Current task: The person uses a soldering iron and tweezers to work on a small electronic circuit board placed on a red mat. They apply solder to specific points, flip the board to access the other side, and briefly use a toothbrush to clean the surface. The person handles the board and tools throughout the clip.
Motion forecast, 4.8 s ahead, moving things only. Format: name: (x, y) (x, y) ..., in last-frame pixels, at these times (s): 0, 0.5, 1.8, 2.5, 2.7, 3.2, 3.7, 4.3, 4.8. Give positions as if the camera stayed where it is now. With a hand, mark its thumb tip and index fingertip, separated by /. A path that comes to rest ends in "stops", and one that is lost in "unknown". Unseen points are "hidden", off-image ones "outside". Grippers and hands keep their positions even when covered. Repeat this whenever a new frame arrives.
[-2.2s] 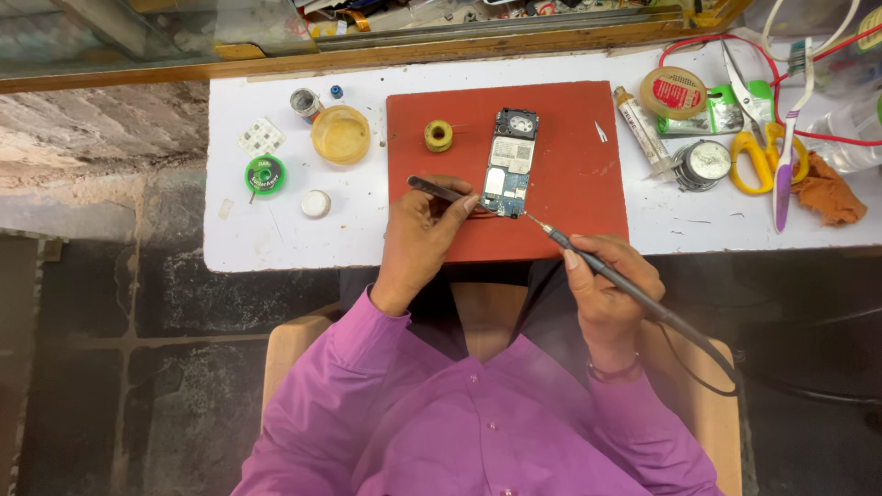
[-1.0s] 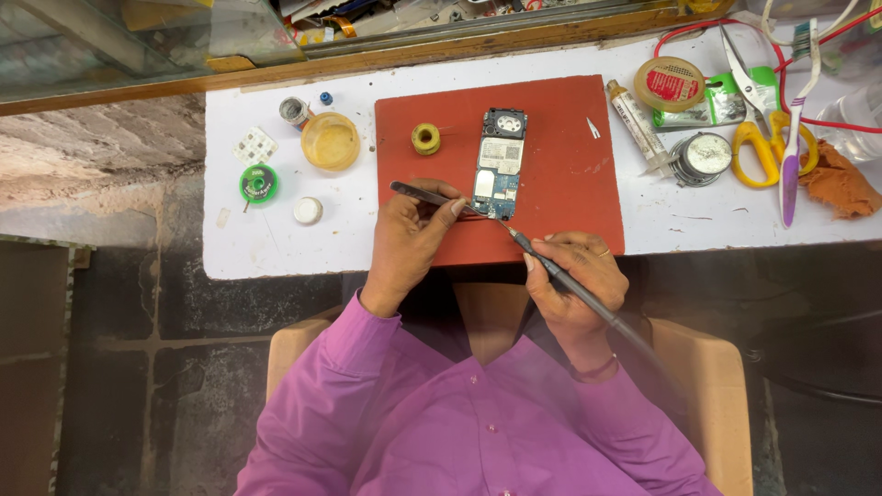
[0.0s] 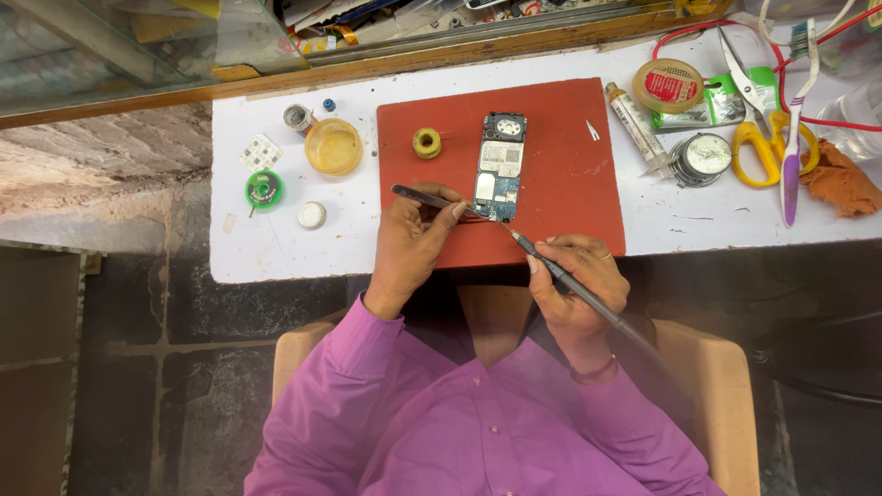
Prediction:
black soldering iron: (572, 284) (570, 285) (585, 281) (590, 273) stops

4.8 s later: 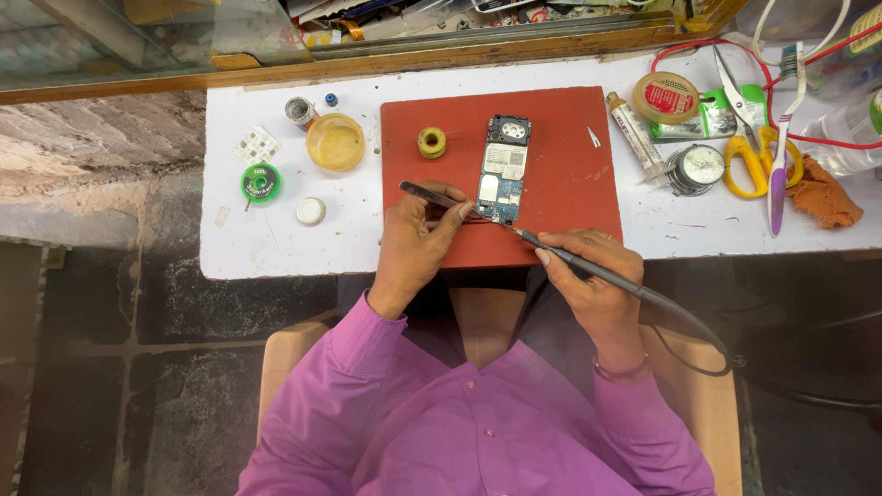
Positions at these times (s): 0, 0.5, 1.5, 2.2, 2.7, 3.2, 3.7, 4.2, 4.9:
black soldering iron: (598, 273) (622, 267) (605, 278) (588, 275) (587, 275) (587, 276) (618, 274) (619, 270) (626, 272)
metal tweezers: (442, 200) (478, 138) (469, 98) (467, 97) (466, 98) (466, 100) (472, 106) (467, 94) (454, 166)
left hand: (467, 204)/(463, 196) (483, 167)/(472, 142) (539, 169)/(496, 115) (540, 170)/(495, 114) (540, 172)/(496, 119) (539, 174)/(496, 118) (503, 122)/(456, 99) (460, 104)/(442, 92) (470, 176)/(451, 165)
right hand: (543, 251)/(547, 235) (563, 244)/(566, 228) (554, 255)/(560, 242) (540, 248)/(545, 236) (538, 248)/(544, 234) (538, 250)/(543, 236) (560, 248)/(565, 235) (564, 246)/(569, 232) (569, 248)/(574, 234)

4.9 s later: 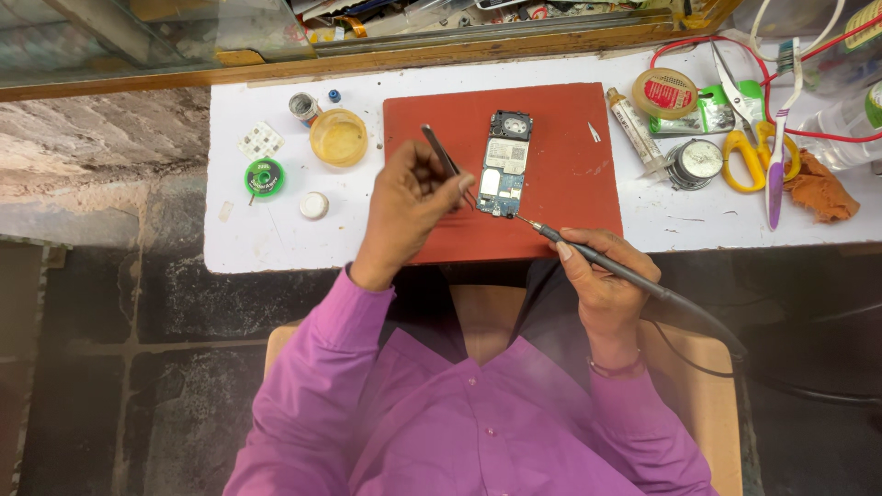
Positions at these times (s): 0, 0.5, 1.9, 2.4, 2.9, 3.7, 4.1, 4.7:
black soldering iron: (617, 269) (602, 269) (569, 267) (564, 268) (564, 267) (561, 266) (562, 270) (603, 285)
metal tweezers: (449, 165) (435, 198) (440, 202) (440, 202) (441, 202) (440, 203) (441, 203) (416, 197)
left hand: (465, 175)/(446, 165) (463, 203)/(455, 192) (469, 208)/(463, 201) (469, 208)/(463, 202) (468, 209)/(462, 202) (468, 208)/(463, 202) (469, 209)/(464, 202) (442, 199)/(442, 189)
right hand: (562, 246)/(567, 232) (557, 248)/(562, 234) (536, 246)/(542, 235) (535, 246)/(542, 233) (536, 246)/(543, 234) (536, 246)/(543, 233) (537, 245)/(544, 233) (604, 239)/(609, 223)

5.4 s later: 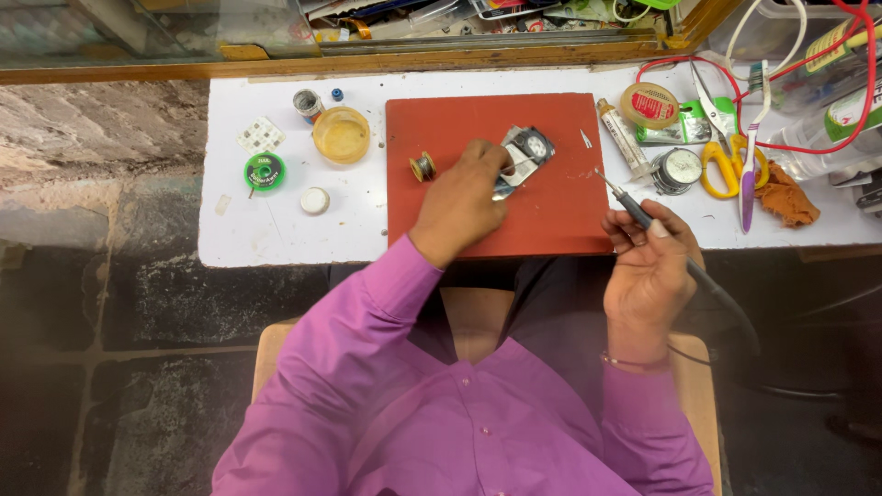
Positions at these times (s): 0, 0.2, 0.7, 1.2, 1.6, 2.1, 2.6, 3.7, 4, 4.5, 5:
black soldering iron: (659, 236) (653, 192) (609, 158) stops
metal tweezers: (445, 181) (451, 181) (467, 180) (427, 174) (472, 222) (498, 114) stops
phone circuit board: (514, 164) (510, 175) (502, 178) stops
round translucent yellow flux tub: (342, 135) (342, 135) (342, 135) (342, 135) (342, 135) (342, 135) (342, 135) (356, 127) (371, 133) (291, 137) (292, 134)
left hand: (494, 199)/(500, 170) (473, 195)/(493, 179) (480, 197)/(471, 189) (440, 172)/(460, 181) (473, 211)/(496, 185) (340, 183)/(328, 170) (279, 201)/(257, 179) (380, 144)/(318, 103) (390, 152)/(334, 102) (335, 141)/(246, 123) (333, 139)/(245, 121)
right hand: (660, 226)/(651, 203) (668, 196)/(654, 182) (630, 163)/(602, 148) (624, 169)/(596, 161) (491, 245)/(492, 219) (508, 130)/(513, 114) (526, 156)/(527, 136) (561, 272)/(563, 258) (558, 267)/(561, 252) (582, 253)/(587, 239) (441, 215)/(445, 184)

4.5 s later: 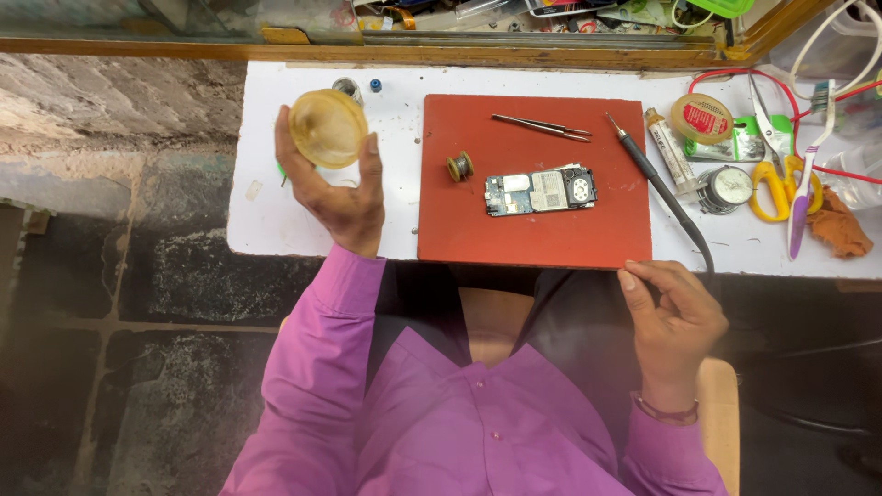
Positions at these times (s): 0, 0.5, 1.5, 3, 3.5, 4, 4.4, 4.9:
round translucent yellow flux tub: (328, 128) (330, 125) (321, 126) (354, 165) (360, 163) (441, 190) (473, 193) (457, 175)
small thin metal blade tool: hidden hidden hidden hidden hidden hidden (578, 202) (513, 186)
left hand: (376, 138)/(287, 111) (375, 134)/(285, 109) (362, 136)/(274, 116) (398, 180)/(317, 145) (404, 180)/(324, 142) (465, 218)/(422, 151) (488, 223)/(465, 152) (467, 208)/(442, 139)
right hand: (622, 275)/(630, 261) (483, 224)/(491, 192) (474, 158)/(469, 139) unknown

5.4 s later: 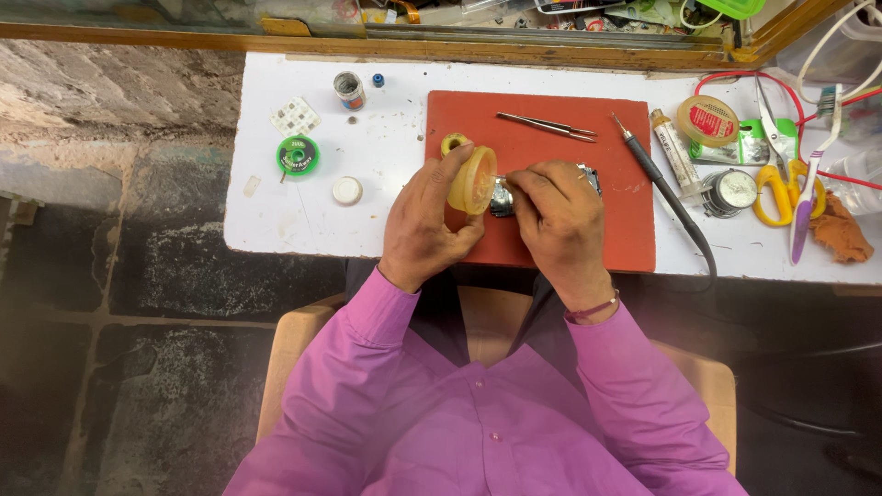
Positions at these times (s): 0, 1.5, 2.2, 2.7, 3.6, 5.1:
phone circuit board: (543, 192) (543, 192) (567, 193) (569, 193) (574, 194) (577, 193)
round translucent yellow flux tub: (473, 180) (401, 157) stops
small thin metal blade tool: (503, 182) (534, 222) (534, 208) (533, 205) (534, 204) (540, 201)
left hand: (476, 210)/(467, 144) (479, 195)/(470, 190) (508, 215)/(507, 193) (508, 209)/(502, 180) (506, 199)/(495, 200) (502, 200)/(494, 200)
right hand: (512, 182)/(514, 177) (541, 231)/(546, 223) (540, 217)/(544, 208) (540, 214)/(544, 205) (539, 216)/(543, 207) (546, 213)/(548, 206)

